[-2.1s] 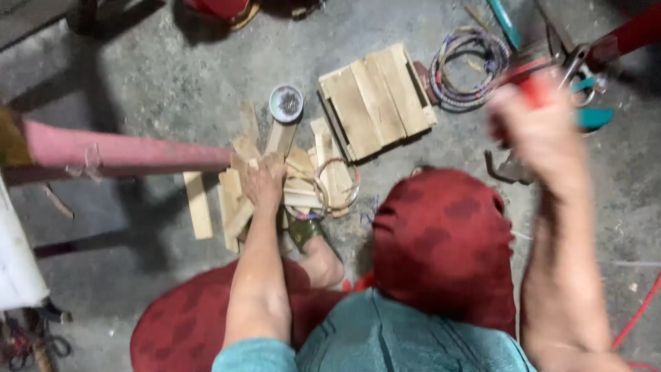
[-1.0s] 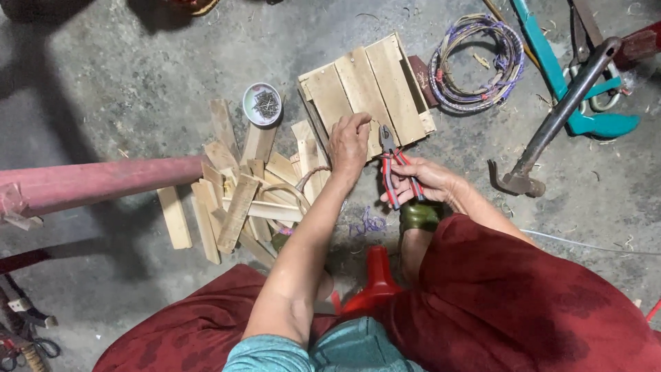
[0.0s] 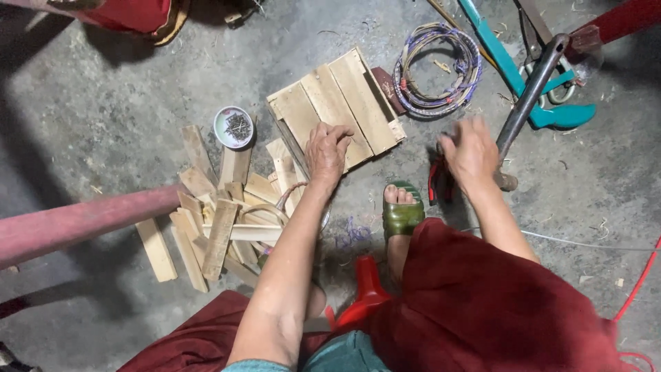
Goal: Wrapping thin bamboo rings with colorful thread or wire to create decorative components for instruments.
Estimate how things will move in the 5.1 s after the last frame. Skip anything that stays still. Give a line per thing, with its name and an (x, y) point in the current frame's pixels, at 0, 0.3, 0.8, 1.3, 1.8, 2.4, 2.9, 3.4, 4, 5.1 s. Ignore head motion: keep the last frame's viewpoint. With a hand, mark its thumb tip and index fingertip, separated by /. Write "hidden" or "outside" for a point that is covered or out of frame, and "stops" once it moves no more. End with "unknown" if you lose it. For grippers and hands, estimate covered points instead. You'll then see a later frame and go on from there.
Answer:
purple-wrapped bamboo ring: (438, 70) (437, 70) (318, 140) (263, 186) (252, 206) (263, 192) (328, 120) (351, 116) (338, 136) (338, 136)
thin bamboo ring with purple thread and pink knot: (437, 72) (436, 71) (318, 138) (262, 183) (251, 207) (248, 217) (256, 200) (211, 182) (265, 343) (261, 165)
small bamboo ring with pink and purple ties: (258, 228) (258, 228) (258, 228) (258, 228) (258, 228) (258, 228) (258, 228) (258, 228) hidden (274, 207)
small bamboo ring with purple ties: hidden hidden hidden hidden (254, 208) hidden hidden hidden outside (264, 182)
long brownish wooden slat: (219, 240) (219, 240) (219, 240) (219, 240) (219, 240) (219, 240) (219, 240) hidden hidden (237, 197)
left hand: (349, 140)/(350, 134) (346, 143)/(348, 135) (308, 138)/(287, 135) (233, 193)/(233, 193) (224, 215)/(210, 208) (196, 181)/(217, 183) (274, 185)/(269, 197) (216, 190)/(214, 184) (154, 353)/outside (294, 183)/(285, 189)
right hand: (440, 141)/(455, 128) (420, 117)/(421, 96) (342, 159)/(340, 151) (292, 169)/(290, 167) (289, 190)/(287, 174) (302, 122)/(289, 114) (378, 93)/(363, 90) (387, 112)/(405, 86) (327, 268)/(285, 213) (291, 152)/(283, 124)

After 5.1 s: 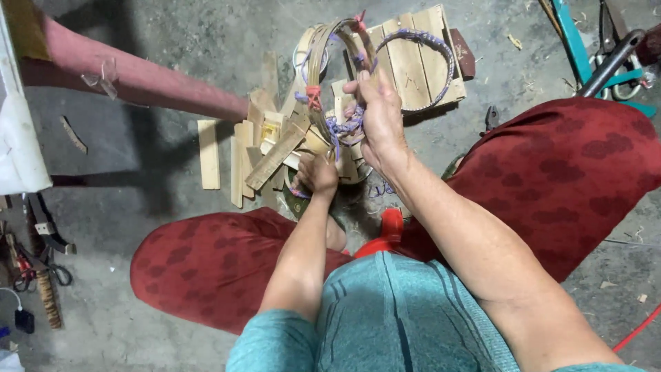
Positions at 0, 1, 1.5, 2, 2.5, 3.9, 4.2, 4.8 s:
thin bamboo ring with purple thread and pink knot: (339, 77) (329, 146) (322, 152) (322, 152) (324, 150) (354, 95) (352, 96) (355, 88)
thick bamboo ring with pink spiral binding: hidden (225, 149) (268, 120) (374, 38) (593, 83) (479, 82) (474, 104) (474, 75)
small bamboo ring with pink and purple ties: (308, 174) (223, 163) (251, 139) (253, 164) (269, 172) stops
small bamboo ring with purple ties: (341, 88) (324, 152) (317, 168) stops
long brownish wooden slat: (277, 157) (240, 142) stops
left hand: (332, 155)/(321, 161) (175, 153)/(186, 166) (224, 122)/(229, 133) (271, 139)/(275, 144) (334, 166)/(332, 167) (284, 115)/(305, 99) (313, 127)/(309, 110) (307, 120)/(310, 108)
right hand: (364, 76)/(362, 54) (349, 142)/(359, 127) (303, 104)/(296, 95) (388, 53)/(378, 46) (560, 33)/(546, 30) (455, 52)/(426, 39) (455, 62)/(440, 51) (459, 52)/(426, 34)

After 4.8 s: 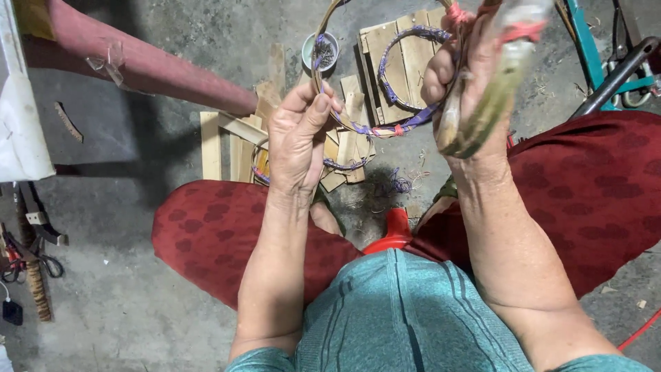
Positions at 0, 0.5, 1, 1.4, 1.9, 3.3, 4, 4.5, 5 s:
purple-wrapped bamboo ring: (417, 68) (417, 68) (417, 68) (413, 79) (288, 87) (232, 156) stops
thin bamboo ring with purple thread and pink knot: (386, 60) (506, 35) (533, 1) (491, 25) (425, 37) (348, 83) (376, 73) (378, 81) (368, 71)
thick bamboo ring with pink spiral binding: (494, 67) (545, 53) (629, 42) (577, 49) (495, 52) (368, 92) (433, 67) (427, 77) (519, 52)
small bamboo ring with purple ties: (346, 147) (345, 143) (374, 96) (401, 96) (290, 95) hidden (230, 161) stops
left hand: (326, 101)/(329, 90) (371, 161)/(364, 152) (384, 121)/(392, 117) (417, 118)/(412, 118) (322, 128)/(312, 110) (253, 69)/(299, 66) (292, 75)/(320, 65) (322, 98)/(339, 96) (297, 85)/(320, 78)
right hand: (490, 33)/(453, 18) outside/(644, 0) outside (641, 13)/(614, 36) (566, 11)/outside (421, 40)/(391, 55) (479, 38)/(435, 33) (475, 37)/(440, 53) (508, 28)/(466, 19)

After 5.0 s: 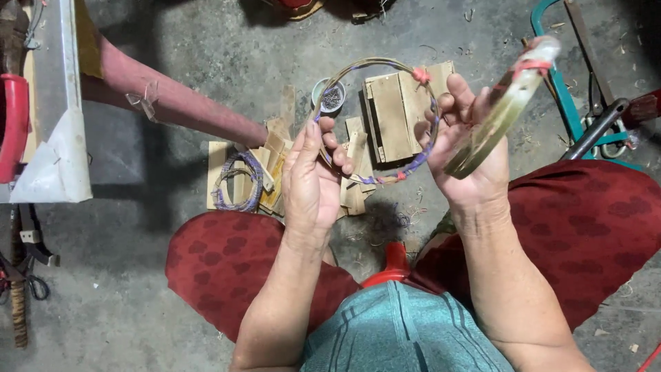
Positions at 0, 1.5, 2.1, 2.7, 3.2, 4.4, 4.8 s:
thin bamboo ring with purple thread and pink knot: (374, 121) (424, 151) (407, 142) (329, 142) (369, 134) (387, 158) (391, 158)
thick bamboo ring with pink spiral binding: (501, 109) (570, 124) (572, 135) (405, 168) (409, 168) (420, 160) (411, 160)
left hand: (308, 126)/(328, 120) (359, 136)/(383, 136) (354, 134)/(370, 135) (378, 157)/(396, 138) (361, 171)/(358, 146) (341, 135)/(362, 124) (373, 149)/(374, 127)
right hand: (491, 89)/(455, 78) (501, 90)/(442, 78) (504, 85)/(454, 62) (420, 129)/(408, 111) (417, 122)/(414, 108) (427, 129)/(425, 115) (405, 135)/(406, 119)

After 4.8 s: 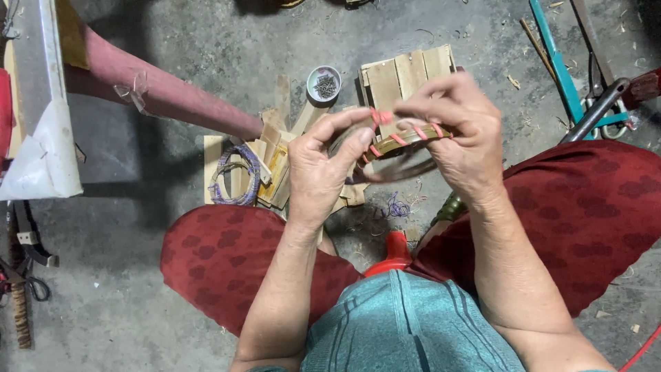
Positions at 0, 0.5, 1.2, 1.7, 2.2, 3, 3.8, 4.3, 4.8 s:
thin bamboo ring with purple thread and pink knot: (387, 147) (395, 138) (400, 140) (367, 109) (373, 109) (318, 128) (351, 119) (383, 107) (375, 75)
thick bamboo ring with pink spiral binding: (408, 148) (382, 177) (382, 197) (475, 118) (524, 90) (417, 114) (384, 142) (417, 109) (550, 105)
left hand: (368, 138)/(369, 115) (369, 136)/(367, 114) (375, 136)/(372, 113) (302, 103)/(308, 86) (303, 105)/(317, 91) (296, 114)/(318, 113) (309, 113)/(331, 122) (369, 125)/(366, 117) (326, 108)/(329, 99)
right hand: (401, 122)/(402, 105) (377, 137)/(382, 124) (375, 136)/(375, 142) (521, 72)/(495, 64) (540, 62)/(526, 76) (490, 77)/(438, 88) (384, 140)/(380, 135) (366, 147)/(374, 144) (465, 129)/(497, 112)

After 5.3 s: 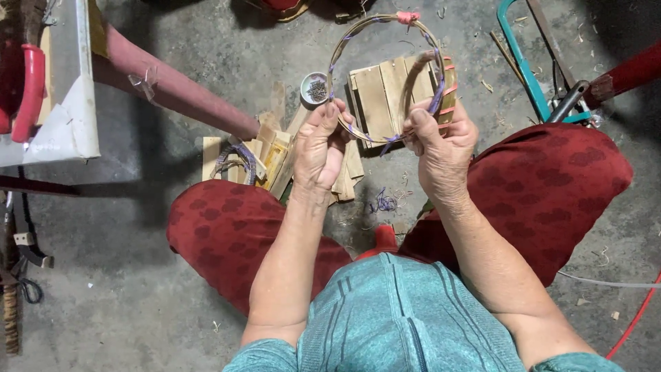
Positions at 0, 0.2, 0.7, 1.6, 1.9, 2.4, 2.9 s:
thin bamboo ring with purple thread and pink knot: (385, 79) (387, 81) (381, 81) (415, 78) (412, 80) (412, 74) (422, 78)
thick bamboo ring with pink spiral binding: (430, 93) (429, 95) (428, 90) (439, 93) (438, 94) (438, 93) (451, 109)
pale wooden slat: hidden hidden hidden (337, 249) (332, 245) (312, 171) (300, 170)
tangle of purple thread: (381, 203) (381, 203) (381, 203) (381, 203) (381, 203) (362, 165) (365, 162)
left hand: (331, 107)/(341, 103) (340, 108)/(350, 100) (331, 100)/(334, 88) (340, 208)/(328, 207) (335, 227)/(333, 225) (310, 169)/(312, 168) (300, 177)/(293, 165)
right hand: (414, 110)/(418, 109) (414, 114)/(419, 115) (404, 117)/(413, 119) (436, 109)/(440, 106) (434, 110)/(437, 105) (432, 105)/(436, 103) (435, 116)/(442, 119)

